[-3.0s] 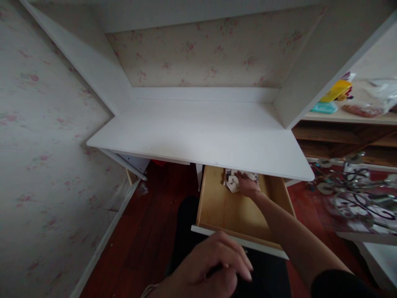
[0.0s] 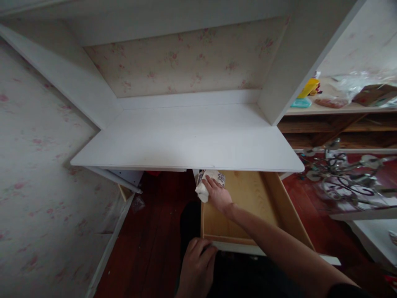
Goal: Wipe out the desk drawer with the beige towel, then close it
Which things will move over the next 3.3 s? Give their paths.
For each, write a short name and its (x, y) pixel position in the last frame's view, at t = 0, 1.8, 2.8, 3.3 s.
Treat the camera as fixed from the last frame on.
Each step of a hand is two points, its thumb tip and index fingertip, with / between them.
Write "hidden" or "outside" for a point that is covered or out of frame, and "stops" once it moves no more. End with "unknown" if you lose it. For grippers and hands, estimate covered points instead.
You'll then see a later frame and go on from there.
beige patterned towel: (208, 184) (279, 225) (287, 207) (271, 183)
left hand: (211, 251)/(218, 251) (211, 250)/(209, 240) (214, 251)/(215, 243) (214, 250)/(214, 242)
right hand: (213, 192)/(204, 180) (296, 240)/(286, 245) (296, 226)/(273, 208) (264, 190)/(253, 183)

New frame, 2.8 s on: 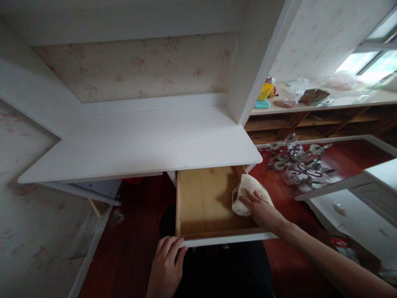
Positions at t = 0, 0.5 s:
beige patterned towel: (249, 195) (238, 176)
right hand: (256, 210)/(240, 198) (232, 183)/(224, 178)

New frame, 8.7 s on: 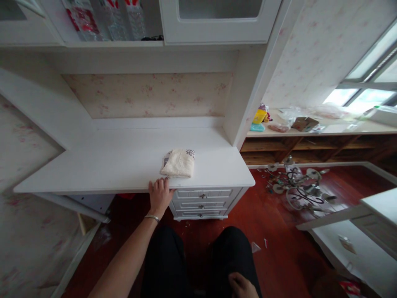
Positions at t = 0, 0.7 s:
left hand: (174, 188)/(168, 179) (152, 176)/(144, 172)
right hand: (230, 277)/(228, 283) (251, 185)/(252, 180)

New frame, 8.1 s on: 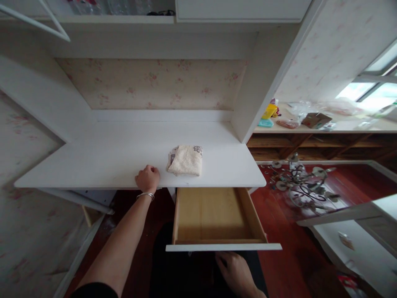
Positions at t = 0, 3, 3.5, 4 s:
beige patterned towel: (185, 161) (219, 198) (228, 200) (227, 202)
wooden desk drawer with white front: (216, 218) (218, 231) stops
left hand: (153, 169)/(153, 170) (227, 209)/(232, 201) (233, 211)/(242, 202) (234, 219)/(242, 210)

